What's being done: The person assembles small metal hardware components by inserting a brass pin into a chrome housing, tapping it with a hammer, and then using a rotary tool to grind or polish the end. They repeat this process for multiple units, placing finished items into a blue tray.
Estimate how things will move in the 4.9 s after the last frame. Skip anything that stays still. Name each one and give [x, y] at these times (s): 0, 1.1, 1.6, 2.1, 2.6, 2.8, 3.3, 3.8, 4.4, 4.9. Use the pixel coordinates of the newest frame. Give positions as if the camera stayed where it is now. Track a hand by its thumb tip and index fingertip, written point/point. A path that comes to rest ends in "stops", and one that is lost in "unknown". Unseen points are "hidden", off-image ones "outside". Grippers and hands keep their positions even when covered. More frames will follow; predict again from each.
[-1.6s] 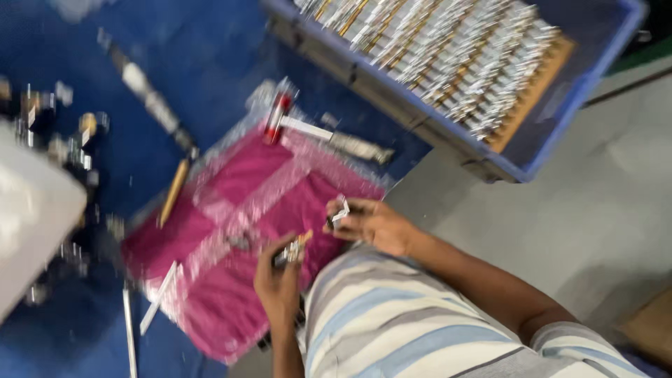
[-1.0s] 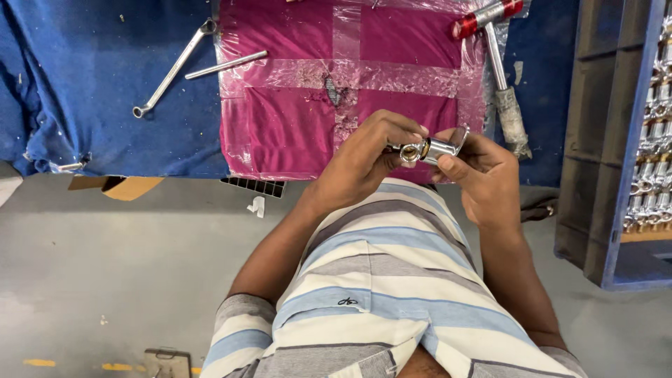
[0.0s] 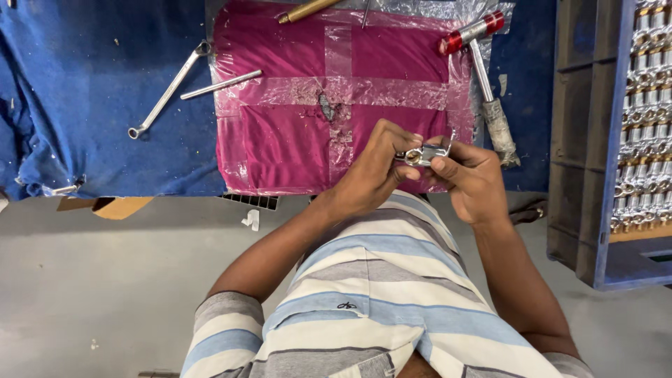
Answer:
chrome valve body with brass stem: [413, 156] [386, 94] [395, 93] [394, 91] [352, 48] [341, 35] [368, 142] [404, 175] [406, 176] [406, 182]
chrome lever handle cap: [437, 153] [391, 107] [400, 107] [398, 108] [363, 59] [351, 48] [352, 126] [395, 155] [398, 156] [401, 162]
red-headed mallet: [484, 82] [486, 77] [461, 119] [442, 116] [476, 59] stops
gray pneumatic rotary tool: outside outside outside outside outside outside [483, 24] [397, 192] [356, 176] [334, 153]
left hand: [418, 168]/[410, 148] [398, 118]/[387, 79] [394, 112]/[375, 66] [397, 114]/[386, 77] [371, 66]/[350, 37] [358, 53]/[339, 28] [347, 117]/[367, 117] [392, 137]/[404, 151] [394, 138]/[405, 152] [399, 143]/[409, 159]
right hand: [434, 157]/[426, 143] [476, 106]/[500, 82] [440, 145]/[437, 156] [447, 135]/[449, 146] outside outside [530, 10]/outside [448, 174]/[451, 175] [421, 158]/[428, 162] [418, 145]/[423, 150]

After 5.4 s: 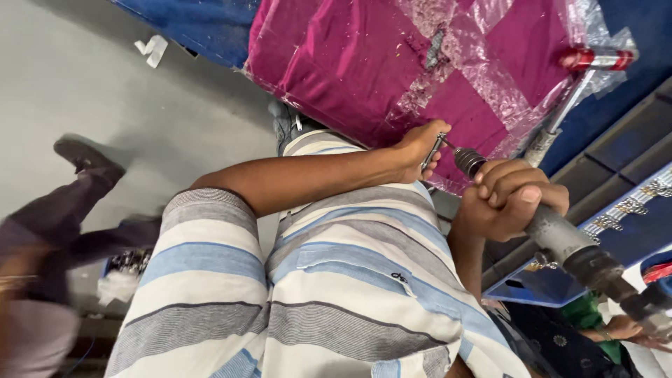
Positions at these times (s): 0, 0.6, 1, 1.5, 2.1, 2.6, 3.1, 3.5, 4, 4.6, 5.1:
gray pneumatic rotary tool: [541, 223] [562, 233] [555, 229] [566, 222] [560, 231] [553, 233] [557, 240] [565, 234] [562, 234] [561, 234] [554, 240]
right hand: [536, 195]/[526, 192] [554, 249]/[583, 209] [549, 252]/[563, 206] [571, 245]/[599, 204] [556, 253]/[570, 210] [553, 242]/[558, 213] [568, 219]/[581, 218] [554, 256]/[594, 222] [557, 255]/[574, 216] [559, 249]/[571, 222] [558, 208]/[574, 221]

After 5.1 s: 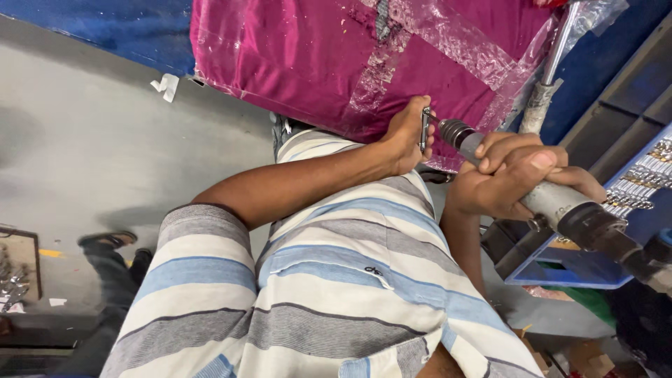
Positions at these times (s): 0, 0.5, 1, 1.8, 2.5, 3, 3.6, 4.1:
chrome valve body with brass stem: [423, 141] [417, 135] [418, 130] [425, 138] [425, 140] [422, 141] [422, 143] [407, 111]
chrome lever handle cap: [426, 118] [424, 112] [426, 105] [431, 114] [432, 116] [428, 119] [427, 121] [416, 84]
gray pneumatic rotary tool: [538, 194] [562, 176] [564, 156] [559, 170] [566, 167] [568, 171] [558, 183] [580, 172]
left hand: [428, 98]/[432, 117] [427, 88]/[435, 114] [425, 84]/[437, 108] [432, 95]/[439, 118] [432, 98]/[439, 120] [429, 100]/[434, 122] [428, 101]/[433, 123] [415, 64]/[428, 89]
right hand: [544, 158]/[569, 170] [581, 140]/[593, 153] [562, 159]/[599, 135] [568, 202]/[587, 154] [583, 201]/[599, 155] [569, 192]/[583, 160] [567, 152]/[608, 160] outside/[647, 172]

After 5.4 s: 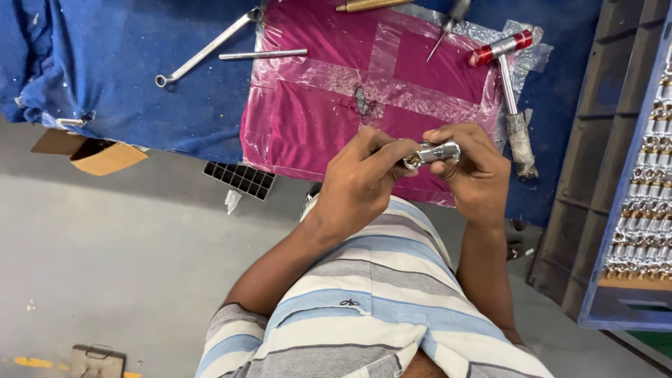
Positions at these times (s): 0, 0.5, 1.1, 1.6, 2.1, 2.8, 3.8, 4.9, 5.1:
chrome valve body with brass stem: [413, 161] [255, 114] [311, 140] [273, 145] [244, 187] [271, 161] [393, 151] [408, 150] [407, 140]
chrome lever handle cap: [443, 152] [561, 138] [493, 181] [369, 81] outside outside stops
chrome lever handle cap: hidden hidden hidden hidden hidden hidden [467, 185] [436, 171] [436, 162]
left hand: [396, 166]/[417, 145] [282, 126]/[272, 107] [322, 149]/[314, 126] [283, 153]/[274, 134] [253, 191]/[247, 180] [281, 167]/[277, 152] [401, 166]/[403, 143] [409, 166]/[416, 138] [411, 153]/[418, 130]
right hand: [427, 164]/[433, 136] [527, 150]/[525, 134] [489, 205]/[489, 148] [364, 91]/[360, 68] outside unknown

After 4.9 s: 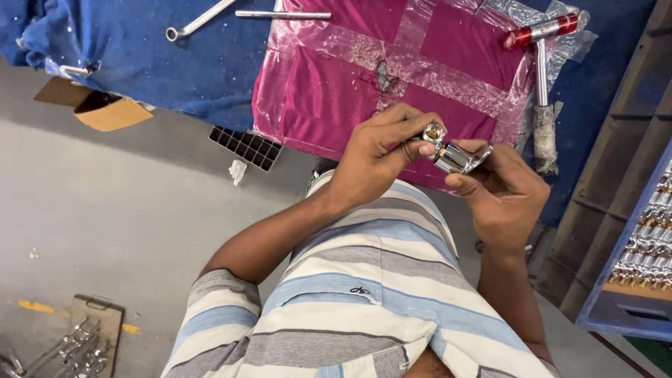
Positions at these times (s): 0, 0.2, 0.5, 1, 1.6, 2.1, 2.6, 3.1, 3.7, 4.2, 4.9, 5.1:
chrome valve body with brass stem: [433, 133] [432, 123] [444, 119] [432, 101] [440, 83] [438, 85] [440, 85] [383, 111] [388, 160] [423, 178] [430, 185] [428, 186]
chrome lever handle cap: [459, 159] [459, 149] [467, 139] [440, 124] [443, 99] [438, 100] [439, 101] [398, 123] [383, 139] [424, 155] [432, 163] [432, 164]
red-headed mallet: [542, 86] [542, 86] [542, 86] [542, 86] [542, 86] [532, 96] [519, 102] [531, 69] stops
gray pneumatic rotary tool: outside outside outside outside outside outside outside outside [603, 144] [531, 235] [516, 196] [513, 194]
left hand: [431, 151]/[443, 121] [434, 137]/[445, 113] [441, 131]/[450, 106] [428, 105]/[444, 97] [450, 115]/[455, 66] [443, 115]/[437, 62] [441, 117]/[436, 61] [384, 93]/[402, 96] [384, 121]/[395, 139] [426, 139]/[431, 156] [435, 146]/[439, 164] [435, 147]/[441, 164]
right hand: [444, 175]/[462, 144] [446, 164]/[463, 134] [455, 152]/[465, 125] [422, 139]/[451, 114] [440, 124]/[456, 94] [522, 113]/[521, 115] [507, 118]/[511, 114] outside [581, 143]/[575, 137] [504, 216]/[521, 213] [504, 177]/[508, 174] [502, 172]/[505, 173]

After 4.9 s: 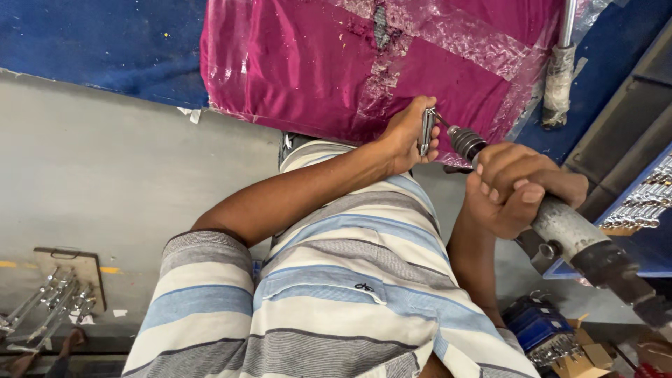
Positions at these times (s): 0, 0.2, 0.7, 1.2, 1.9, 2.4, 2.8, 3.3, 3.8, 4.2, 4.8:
chrome valve body with brass stem: [424, 145] [423, 146] [423, 148] [426, 150] [403, 118] [375, 79] [500, 68] outside hidden hidden hidden
chrome lever handle cap: [428, 120] [428, 121] [429, 125] [431, 125] [344, 66] [402, 90] [509, 88] outside hidden hidden hidden
gray pneumatic rotary tool: [546, 213] [542, 210] [531, 205] [530, 197] [575, 100] outside stops
left hand: [433, 100]/[436, 121] [433, 101]/[437, 121] [434, 105]/[438, 124] [433, 105]/[438, 125] [338, 87]/[348, 64] [376, 95]/[384, 76] [481, 74]/[500, 56] outside [400, 80]/[401, 68] [509, 145]/[521, 129] [454, 158]/[464, 124]
right hand: [535, 190]/[535, 180] [535, 188]/[534, 181] [522, 181]/[503, 186] [509, 156]/[505, 166] [605, 110]/[607, 80] [414, 110]/[422, 72] [529, 104]/[552, 68] outside unknown

